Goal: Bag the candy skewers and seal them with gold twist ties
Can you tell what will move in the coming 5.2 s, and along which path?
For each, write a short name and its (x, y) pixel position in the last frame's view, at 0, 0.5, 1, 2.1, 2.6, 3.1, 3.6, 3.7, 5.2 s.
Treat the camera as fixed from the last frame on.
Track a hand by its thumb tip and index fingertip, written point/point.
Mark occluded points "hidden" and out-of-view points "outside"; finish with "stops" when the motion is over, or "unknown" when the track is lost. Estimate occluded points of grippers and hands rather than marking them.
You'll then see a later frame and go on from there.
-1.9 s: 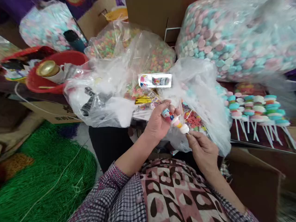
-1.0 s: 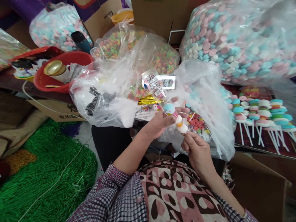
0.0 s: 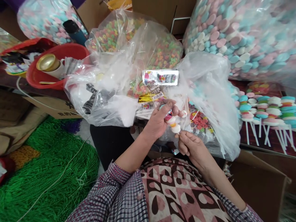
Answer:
marshmallow candy skewer: (172, 121) (177, 121) (177, 121) (181, 120) (186, 117) (185, 118) (184, 118) (184, 117) (179, 120)
clear printed candy sleeve: (159, 99) (154, 100) (155, 102) (167, 101) (160, 102) stops
left hand: (172, 101)/(175, 103) (155, 94)/(158, 96) (161, 95)/(163, 98) (178, 106)/(177, 103) (163, 96)/(159, 98) (163, 98)/(160, 100) (164, 99)/(160, 102) (164, 99)/(161, 103) (168, 103)/(164, 102)
right hand: (180, 132)/(177, 138) (187, 133)/(185, 135) (186, 134)/(181, 135) (189, 131)/(185, 135) (196, 133)/(195, 129) (201, 130)/(197, 131) (196, 130)/(192, 132) (193, 129)/(192, 130) (190, 129)/(190, 134)

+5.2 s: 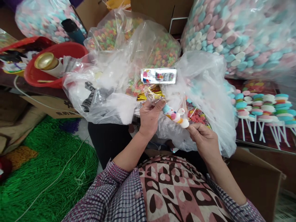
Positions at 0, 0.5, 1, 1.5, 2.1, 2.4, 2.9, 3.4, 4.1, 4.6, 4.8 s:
marshmallow candy skewer: (177, 118) (177, 118) (174, 115) (175, 112) (169, 115) (170, 117) (168, 113) (174, 112) (173, 111) (174, 105) (175, 105)
clear printed candy sleeve: (156, 99) (156, 100) (158, 94) (161, 87) (154, 89) (160, 90) (162, 92) (166, 92) (165, 89) (175, 84) (179, 86)
left hand: (166, 100)/(161, 99) (166, 100)/(162, 100) (168, 99)/(168, 97) (175, 106)/(176, 101) (162, 95)/(168, 99) (166, 98)/(172, 101) (168, 99)/(172, 103) (159, 98)/(171, 80) (176, 107)/(175, 97) (177, 109)/(180, 103) (177, 110)/(181, 104)
right hand: (187, 126)/(187, 131) (187, 127)/(186, 131) (183, 127)/(182, 127) (179, 125)/(177, 122) (179, 125)/(175, 129) (177, 126)/(175, 133) (173, 127)/(171, 125) (177, 127)/(174, 128) (176, 124)/(172, 129) (181, 110)/(180, 108) (180, 108)/(177, 108)

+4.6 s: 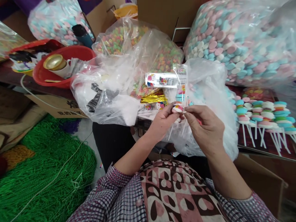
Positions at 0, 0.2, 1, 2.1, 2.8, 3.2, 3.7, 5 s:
clear printed candy sleeve: (181, 88) (184, 90) (186, 97) (185, 99) (182, 99) (186, 101) (186, 100) (185, 98)
left hand: (182, 112)/(184, 106) (182, 113)/(186, 107) (180, 114)/(180, 107) (178, 114)/(179, 107) (177, 113)/(176, 106) (177, 115)/(179, 107) (179, 114)/(181, 107) (179, 113)/(176, 109)
right hand: (186, 113)/(184, 111) (184, 111)/(181, 111) (185, 113)/(181, 111) (184, 115)/(181, 114) (183, 113)/(181, 110) (183, 114)/(181, 116) (184, 117)/(183, 118) (183, 114)/(182, 112)

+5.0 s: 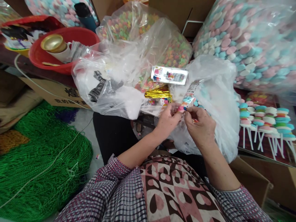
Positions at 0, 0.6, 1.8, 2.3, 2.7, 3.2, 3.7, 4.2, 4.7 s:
marshmallow candy skewer: (184, 108) (184, 110) (176, 108) (174, 104) (174, 106) (168, 110) (167, 110) (173, 113) (178, 111)
clear printed candy sleeve: (191, 95) (195, 97) (172, 94) (169, 93) (170, 93) (160, 98) (161, 96) (169, 99) (178, 101)
left hand: (184, 110)/(181, 106) (182, 114)/(180, 104) (174, 108)/(176, 109) (177, 113)/(178, 115) (167, 92)/(170, 97) (166, 95)/(168, 99) (168, 97)/(171, 103) (173, 99)/(180, 101) (183, 110)/(184, 101)
right hand: (187, 112)/(186, 109) (185, 117)/(181, 117) (181, 125)/(178, 114) (177, 124)/(174, 115) (180, 122)/(177, 113) (174, 125)/(172, 114) (173, 123)/(168, 113) (178, 116)/(173, 114) (184, 113)/(180, 113)

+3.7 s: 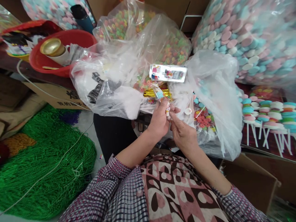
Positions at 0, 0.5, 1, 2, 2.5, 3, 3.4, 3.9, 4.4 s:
marshmallow candy skewer: (166, 109) (172, 112) (177, 109) (180, 108) stops
clear printed candy sleeve: (160, 95) (168, 97) (178, 99) (187, 96) (188, 99) (187, 97) stops
left hand: (166, 96)/(170, 101) (172, 97)/(180, 99) (182, 108)/(183, 99) (182, 112)/(181, 105) (181, 111)/(180, 108) (179, 108)/(179, 108) (183, 108)/(180, 108) (182, 109)/(179, 109) (180, 106)/(177, 107)
right hand: (173, 122)/(168, 112) (178, 114)/(173, 113) (184, 111)/(180, 111) (184, 109)/(181, 105) (187, 111)/(183, 109) (186, 110)/(183, 107) (185, 109)/(185, 103) (184, 110)/(188, 102) (186, 109)/(183, 107)

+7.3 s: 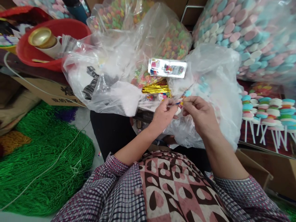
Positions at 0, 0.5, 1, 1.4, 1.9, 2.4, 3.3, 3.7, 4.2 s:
marshmallow candy skewer: (180, 104) (181, 103) (181, 103) (180, 104) (185, 105) (183, 103) (178, 102) (174, 102) (175, 99)
clear printed candy sleeve: (184, 96) (186, 96) (187, 95) (187, 96) (190, 94) (179, 95) (172, 93) (170, 95) (168, 92)
left hand: (178, 106)/(176, 106) (179, 106)/(179, 105) (180, 107)/(179, 106) (175, 107)/(176, 106) (183, 107)/(178, 108) (181, 108)/(180, 109) (176, 110)/(177, 113) (176, 109)/(175, 113) (182, 112)/(180, 115)
right hand: (184, 103)/(184, 103) (182, 106)/(182, 106) (184, 106)/(182, 106) (182, 111)/(181, 112) (175, 119)/(177, 119) (187, 116)/(186, 113) (186, 115)/(188, 106) (181, 117)/(177, 108) (186, 108)/(182, 104)

